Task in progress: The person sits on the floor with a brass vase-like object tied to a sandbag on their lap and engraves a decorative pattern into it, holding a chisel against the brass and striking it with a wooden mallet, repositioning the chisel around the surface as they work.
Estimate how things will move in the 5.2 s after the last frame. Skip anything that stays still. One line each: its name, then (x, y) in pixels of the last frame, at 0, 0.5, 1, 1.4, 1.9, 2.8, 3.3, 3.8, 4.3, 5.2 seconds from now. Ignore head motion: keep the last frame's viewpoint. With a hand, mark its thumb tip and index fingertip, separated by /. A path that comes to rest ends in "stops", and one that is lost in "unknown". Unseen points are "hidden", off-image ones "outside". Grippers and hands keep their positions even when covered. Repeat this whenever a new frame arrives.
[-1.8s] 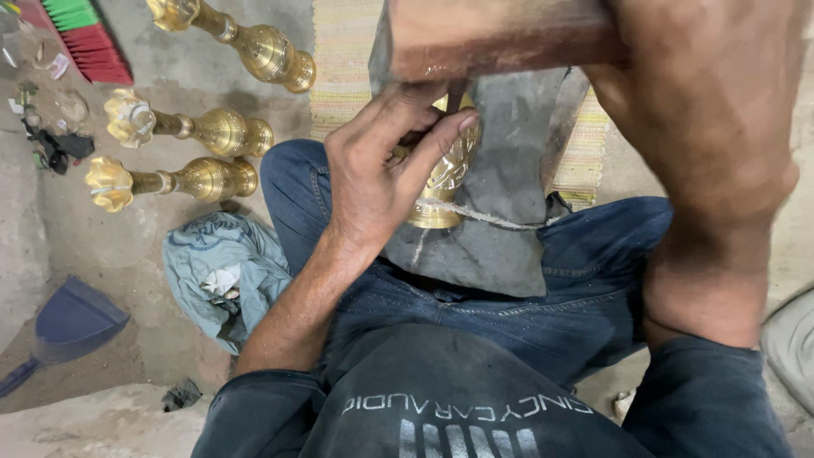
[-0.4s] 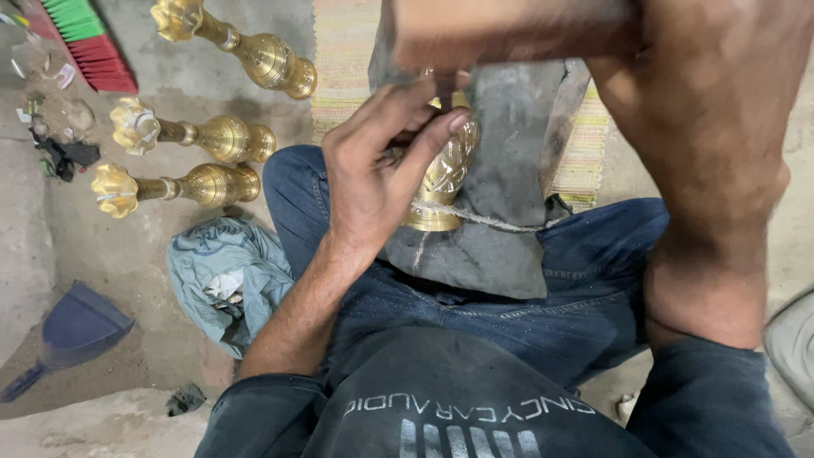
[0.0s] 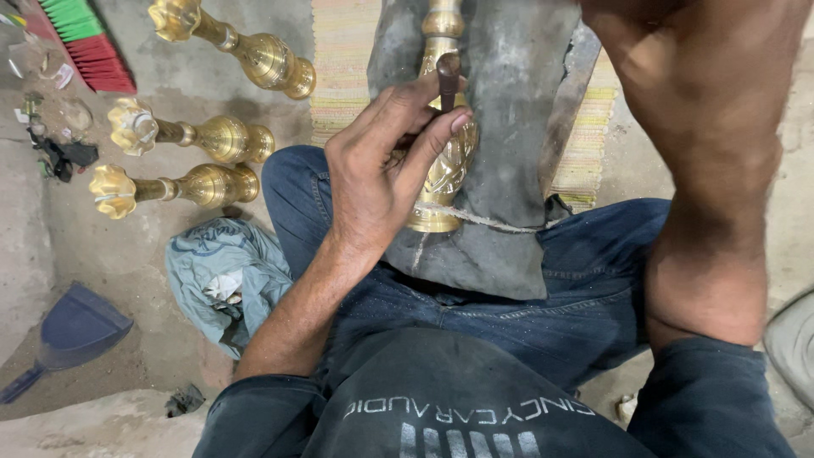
dark metal chisel: (448, 88) (449, 85) (443, 82) (449, 87) (448, 91) (447, 96) (449, 87) (453, 83) (449, 81) (451, 68)
wooden block mallet: (553, 22) (598, 14) (643, 15) (601, 23) (509, 34) (518, 34) (522, 25) (552, 15) (524, 22) (545, 11)
left hand: (462, 123)/(447, 80) (462, 121)/(442, 83) (460, 120)/(450, 77) (459, 122)/(440, 82) (461, 121)/(442, 89) (458, 125)/(446, 85) (461, 125)/(445, 90) (462, 122)/(444, 88) (461, 112)/(446, 73) (463, 106)/(449, 63)
right hand: (611, 32)/outside (621, 37)/(642, 7) (611, 38)/(638, 32) (608, 40)/(638, 21) (609, 20)/outside (610, 44)/(619, 6) (609, 54)/(633, 21) (614, 50)/(640, 21) (614, 38)/(637, 13) (624, 28)/(642, 13)

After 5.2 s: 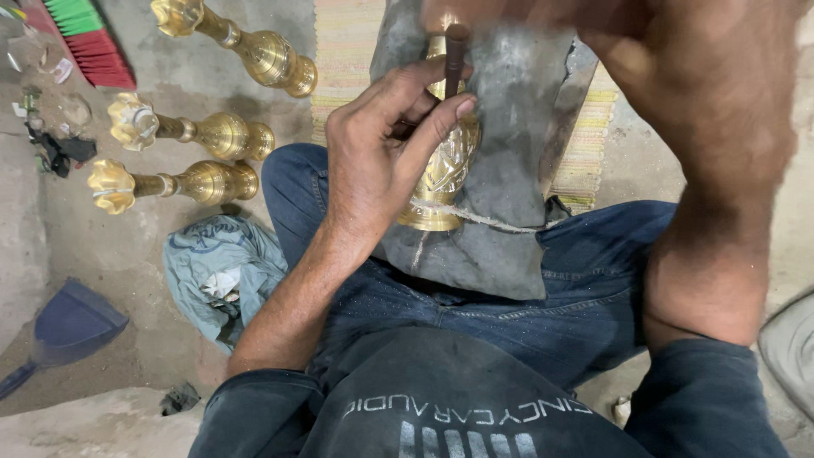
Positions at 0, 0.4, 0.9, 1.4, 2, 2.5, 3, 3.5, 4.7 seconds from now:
dark metal chisel: (453, 67) (457, 78) (454, 67) (454, 67) (456, 70) (446, 67) (471, 94) (471, 92) (480, 84)
wooden block mallet: (547, 13) (528, 19) (546, 12) (614, 15) (621, 13) (638, 9) (538, 28) (525, 34) (530, 12)
left hand: (465, 105)/(451, 63) (468, 112)/(454, 73) (466, 113)/(455, 73) (466, 112)/(457, 68) (466, 111)/(454, 74) (461, 106)/(457, 53) (472, 130)/(481, 89) (469, 125)/(472, 85) (470, 128)/(473, 90)
right hand: (625, 31)/(643, 17) (607, 28)/(623, 17) (592, 31)/(620, 21) (588, 40)/(626, 16) (599, 34)/(618, 15) (633, 32)/(651, 22) (628, 54)/(643, 30) (617, 48)/(620, 16) (588, 45)/(609, 15)

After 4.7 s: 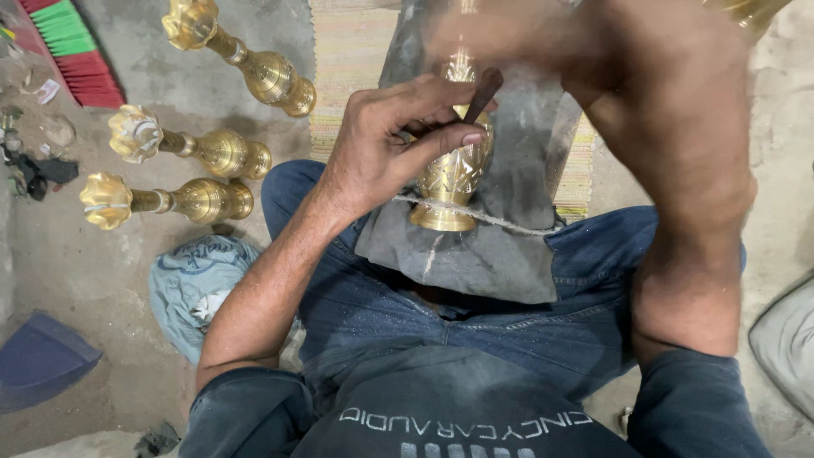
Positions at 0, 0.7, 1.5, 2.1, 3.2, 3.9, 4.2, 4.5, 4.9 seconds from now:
dark metal chisel: (480, 100) (474, 101) (479, 99) (471, 102) (472, 93) (474, 93) (470, 85) (474, 101) (477, 96)
wooden block mallet: (528, 33) (528, 41) (541, 39) (529, 47) (572, 27) (531, 40) (536, 32) (529, 45) (526, 40)
left hand: (470, 142)/(473, 106) (470, 140)/(478, 94) (471, 137)/(480, 94) (469, 133)/(467, 99) (469, 132)/(477, 88) (471, 129)/(468, 106) (472, 127)/(478, 86) (470, 138)/(477, 100) (473, 131)/(480, 88)
right hand: (580, 63)/(602, 34) (600, 71)/(601, 23) (585, 61)/(609, 28) (586, 61)/(601, 19) (593, 64)/(612, 26) (580, 72)/(607, 30) (595, 58)/(622, 23) (595, 65)/(617, 28) (586, 56)/(618, 34)

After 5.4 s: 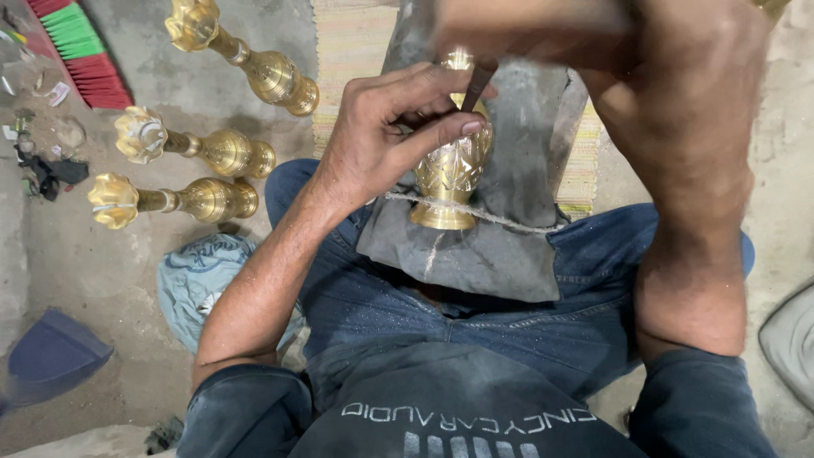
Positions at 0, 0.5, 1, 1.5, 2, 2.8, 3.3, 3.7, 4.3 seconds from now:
wooden block mallet: (537, 29) (600, 27) (528, 37) (547, 27) (561, 23) (617, 29) (528, 33) (532, 33) (573, 24)
right hand: (584, 43)/(602, 15) (606, 65)/(618, 12) (592, 62)/(604, 20) (605, 53)/(624, 21) (597, 53)/(631, 31) (592, 54)/(632, 35) (592, 50)/(637, 48) (591, 47)/(635, 51) (604, 48)/(635, 37)

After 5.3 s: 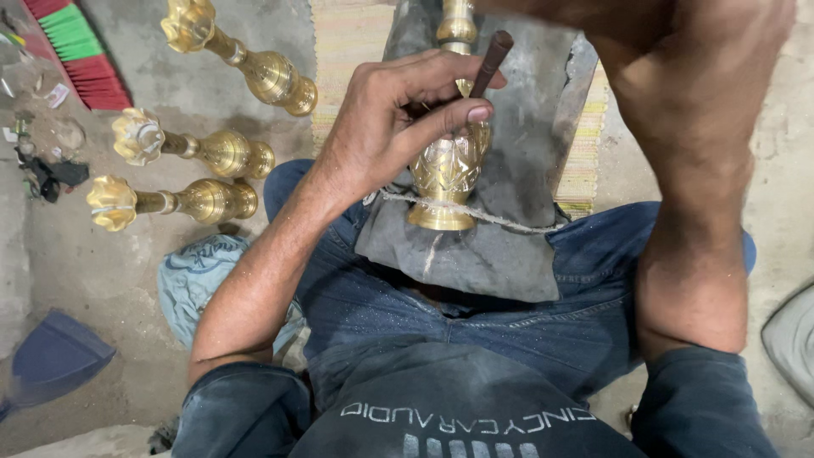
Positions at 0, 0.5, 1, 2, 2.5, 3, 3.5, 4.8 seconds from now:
wooden block mallet: (591, 13) (541, 23) (619, 22) (618, 24) (529, 30) (634, 17) (584, 25) (613, 24)
right hand: (622, 28)/(649, 37) (611, 28)/(623, 24) (607, 51)/(623, 38) (587, 54)/(637, 12) (594, 53)/(623, 26) (593, 43)/(632, 14) (581, 45)/(627, 34) (609, 53)/(630, 22)

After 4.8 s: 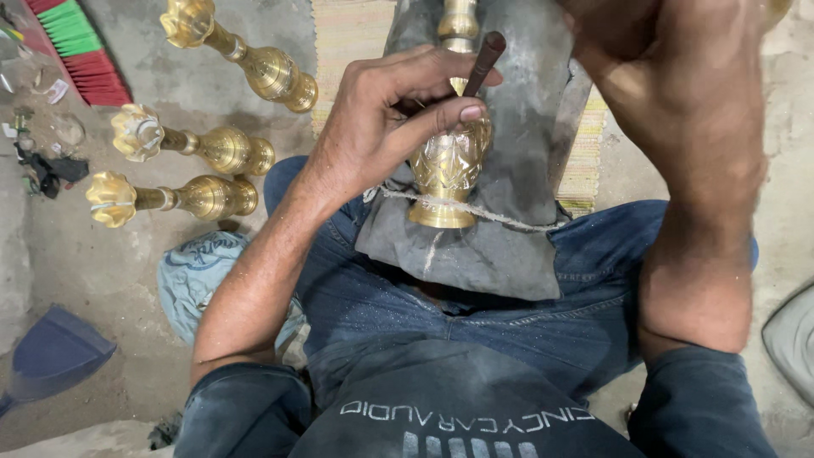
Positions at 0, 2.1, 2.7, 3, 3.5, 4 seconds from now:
dark metal chisel: (481, 69) (440, 105) (431, 115) hidden hidden hidden
wooden block mallet: (617, 20) (506, 60) (476, 65) (449, 100) (454, 103) (472, 107)
left hand: (473, 113)/(485, 69) (455, 129)/(436, 95) (450, 137)/(428, 116) (440, 143)/(418, 141) (436, 152)/(415, 155) (436, 155)/(415, 146)
right hand: (612, 50)/(634, 18) (584, 74)/(612, 51) (589, 94)/(618, 62) (567, 96)/(573, 48) (575, 105)/(576, 48) (611, 101)/(614, 46)

